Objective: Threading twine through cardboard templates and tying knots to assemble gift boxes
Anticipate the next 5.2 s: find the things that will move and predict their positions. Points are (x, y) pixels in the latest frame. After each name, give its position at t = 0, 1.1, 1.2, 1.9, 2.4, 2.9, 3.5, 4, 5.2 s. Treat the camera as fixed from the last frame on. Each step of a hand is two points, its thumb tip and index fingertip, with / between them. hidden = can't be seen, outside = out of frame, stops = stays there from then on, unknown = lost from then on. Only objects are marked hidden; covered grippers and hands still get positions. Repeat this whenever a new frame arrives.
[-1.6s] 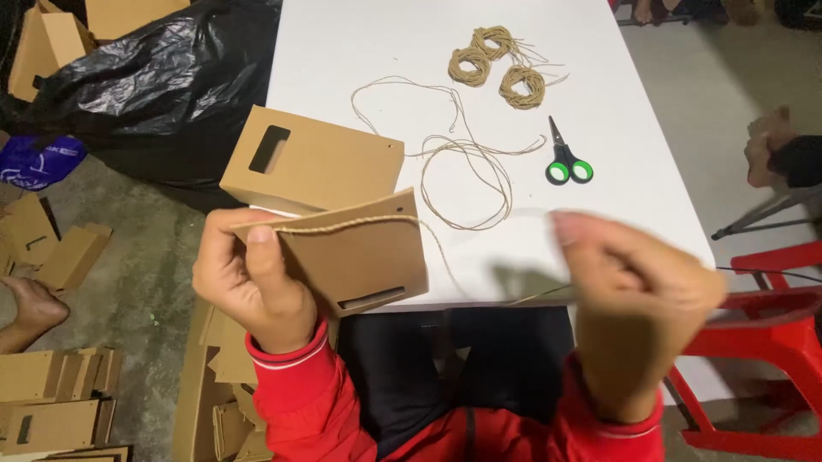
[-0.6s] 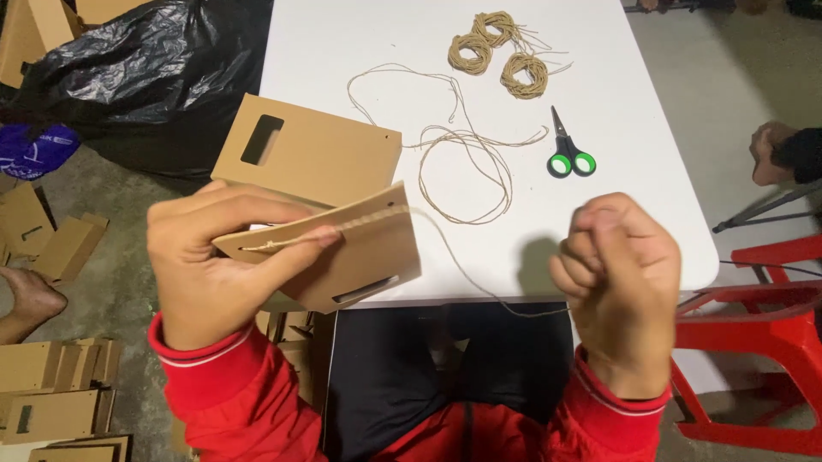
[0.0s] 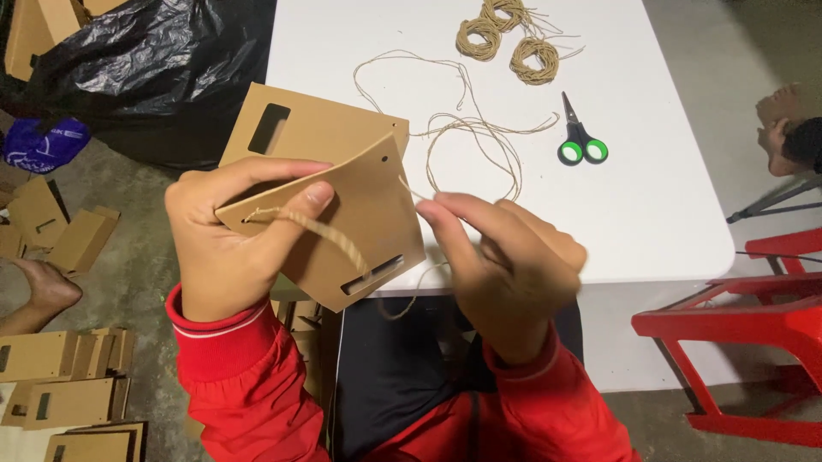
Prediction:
brown cardboard gift box: (347, 225) (354, 263) (391, 260) (367, 284) (356, 302) (352, 293) (369, 281) (404, 252) (432, 174)
long strand of twine: (366, 276) (443, 401) (425, 415) (227, 383) (172, 416) (195, 301) (190, 316) (250, 184) (394, 70)
left hand: (327, 185)/(326, 172) (373, 263)/(375, 257) (389, 293)/(380, 271) (321, 282)/(323, 215) (320, 303)/(335, 278) (325, 244)/(337, 206) (369, 227)/(383, 165) (394, 155)/(383, 55) (380, 188)/(387, 148)
right hand: (431, 194)/(443, 207) (441, 201)/(405, 241) (440, 242)/(428, 264) (382, 334)/(378, 363) (406, 308)/(379, 334) (369, 255)/(363, 255) (391, 237)/(377, 246) (406, 157)/(405, 177) (518, 134)/(492, 149)

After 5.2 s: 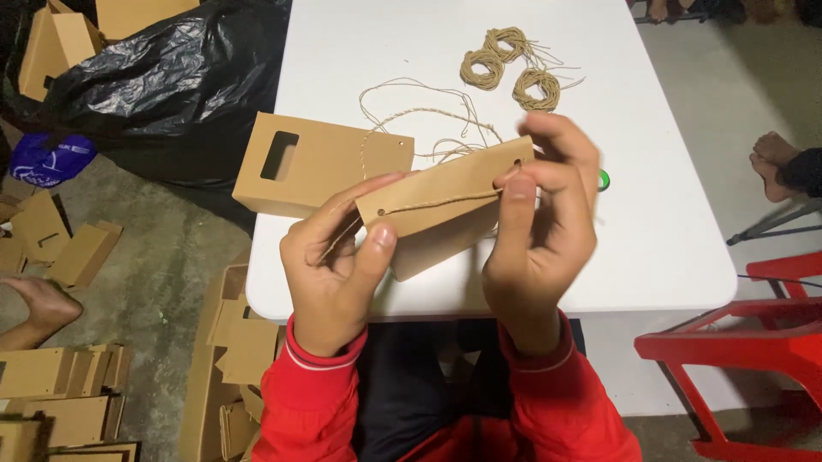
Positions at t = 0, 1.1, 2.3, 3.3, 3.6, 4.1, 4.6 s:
brown cardboard gift box: (439, 212) (417, 195) (436, 200) (431, 203) (445, 202) (463, 211) (445, 204)
long strand of twine: (405, 113) (376, 113) (369, 95) (400, 228) (435, 230) (503, 255) (554, 257)
left hand: (388, 225)/(396, 183) (437, 231)/(380, 202) (416, 174)/(361, 181) (434, 192)/(352, 184) (427, 178)/(339, 167) (435, 197)/(379, 186) (434, 191)/(404, 164)
right hand: (524, 177)/(498, 189) (492, 178)/(473, 174) (505, 177)/(512, 136) (469, 268)/(453, 284) (565, 266)/(555, 258) (731, 246)/(736, 219) outside/(787, 312)

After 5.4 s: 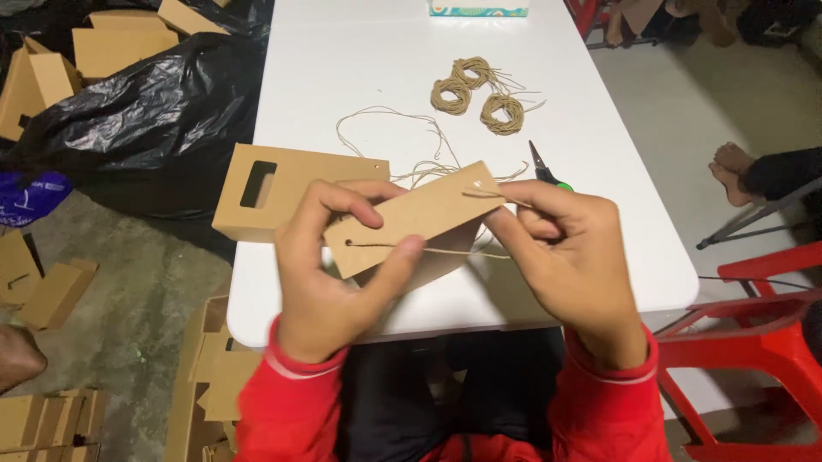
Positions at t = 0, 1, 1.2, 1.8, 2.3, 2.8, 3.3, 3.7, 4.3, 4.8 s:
brown cardboard gift box: (421, 228) (444, 234) (431, 233) (425, 234) (423, 239) (418, 234) (434, 231) (432, 241) (394, 261) (414, 278)
long strand of twine: (450, 252) (461, 248) (443, 230) (444, 235) (439, 245) (450, 252) (457, 256) (455, 258) (411, 282) (485, 279)
left hand: (410, 239)/(374, 223) (448, 198)/(479, 162) (431, 178)/(475, 160) (432, 239)/(442, 157) (336, 224)/(378, 200) (380, 217)/(369, 209) (408, 240)/(385, 255) (398, 240)/(375, 259) (365, 268)/(328, 225) (455, 282)/(486, 245)
right hand: (491, 211)/(479, 184) (472, 206)/(487, 207) (455, 204)/(471, 163) (469, 211)/(460, 184) (490, 202)/(481, 211) (572, 190)/(525, 197) (516, 247)/(499, 271) (515, 239)/(497, 273) (451, 243)/(471, 232) (437, 283)/(455, 274)

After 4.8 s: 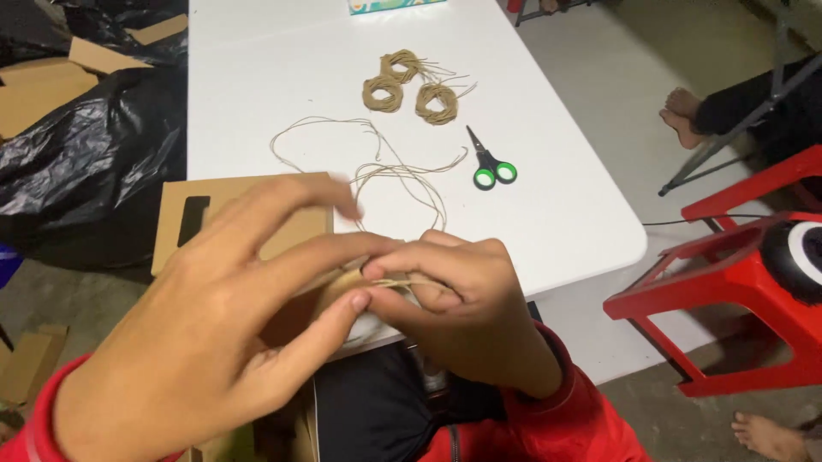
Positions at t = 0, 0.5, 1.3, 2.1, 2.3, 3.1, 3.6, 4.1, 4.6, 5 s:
brown cardboard gift box: (324, 295) (323, 242) (338, 248) (341, 248) (329, 248) (342, 273) (334, 244) (332, 219) stops
long strand of twine: (398, 282) (373, 285) (365, 285) (342, 288) (337, 288) (367, 268) (362, 247) (349, 224) (359, 222) (342, 221)
left hand: (354, 295)/(386, 250) (359, 221)/(373, 223) (354, 199)/(361, 208) (371, 180)/(393, 159) (343, 180)/(380, 156) (315, 196)/(334, 179) (315, 181)/(338, 166) (273, 218)/(243, 154) (283, 197)/(268, 192) (272, 198)/(256, 188)
right hand: (359, 293)/(374, 281) (365, 229)/(400, 213) (381, 228)/(385, 240) (418, 196)/(415, 200) (441, 177)/(427, 169) (372, 192)/(370, 207) (379, 188)/(366, 143) (400, 176)/(372, 164) (425, 152)/(407, 125) (362, 189)/(368, 137)

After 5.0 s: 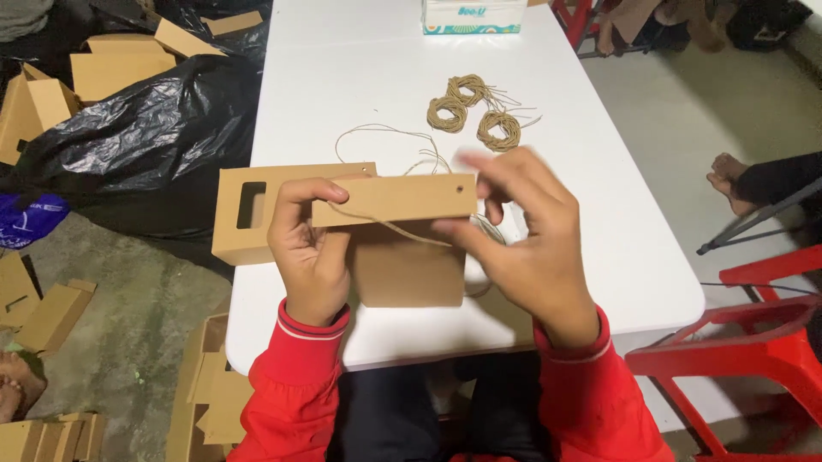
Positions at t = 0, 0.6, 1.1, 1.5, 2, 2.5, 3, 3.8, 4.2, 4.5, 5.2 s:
brown cardboard gift box: (402, 237) (444, 152) (449, 152) (431, 158) (429, 155) (450, 165) (461, 151) (470, 149) (476, 150) (482, 149) (480, 125)
long strand of twine: (417, 239) (498, 85) (459, 162) (446, 173) (453, 165) (472, 166) (476, 166) (475, 177) (477, 175) (484, 167) hidden
left hand: (351, 205)/(339, 193) (368, 58)/(382, 10) (384, 118)/(404, 99) (371, 129)/(389, 121) (393, 110)/(360, 80) (472, 100)/(463, 103) (454, 93)/(455, 80) (463, 102)/(467, 79) (464, 104)/(470, 79) (476, 103)/(476, 83) (458, 124)/(460, 114)
right hand: (444, 211)/(463, 162) (503, 41)/(512, 46) (487, 70)/(488, 37) (494, 94)/(469, 82) (479, 101)/(466, 101) (484, 105)/(476, 98) (530, 101)/(535, 76) (489, 110)/(496, 116) (483, 110)/(486, 111) (491, 109)/(495, 121) (482, 104)/(489, 123)

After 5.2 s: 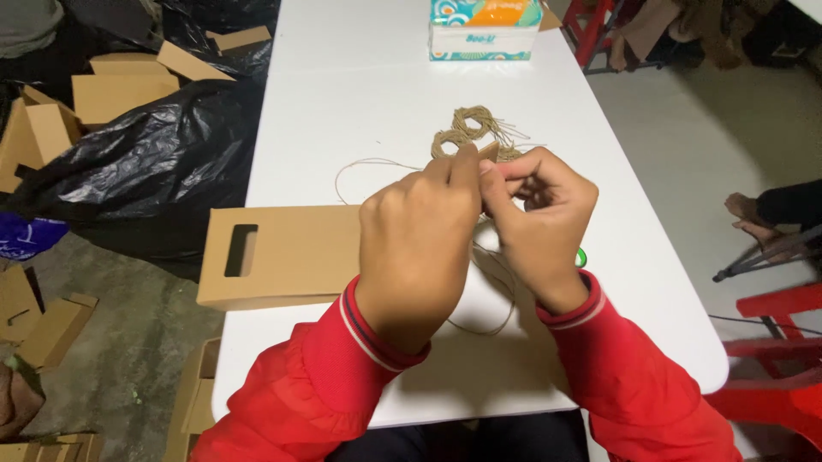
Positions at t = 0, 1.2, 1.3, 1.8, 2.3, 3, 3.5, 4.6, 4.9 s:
brown cardboard gift box: (483, 186) (402, 213) (403, 214) (399, 227) (400, 240) (425, 232) (429, 224) (428, 239) (431, 221)
long strand of twine: hidden (396, 225) (403, 226) (382, 230) (394, 212) (393, 214) (395, 211) (439, 138) (434, 130)
black and green scissors: (579, 257) (579, 257) (579, 257) (579, 257) hidden hidden hidden (557, 240) (643, 337)
left hand: (459, 183)/(462, 174) (390, 131)/(393, 141) (395, 133)/(397, 146) (396, 186)/(398, 154) (405, 176)/(404, 142) (416, 153)/(426, 109) (419, 151)/(432, 108) (379, 145)/(406, 57) (383, 148)/(408, 56)
right hand: (486, 162)/(494, 184) (422, 140)/(425, 131) (421, 143)/(423, 132) (420, 143)/(423, 143) (426, 140)/(419, 138) (434, 129)/(442, 126) (424, 121)/(433, 133) (579, 266)/(593, 280) (616, 363)/(637, 361)

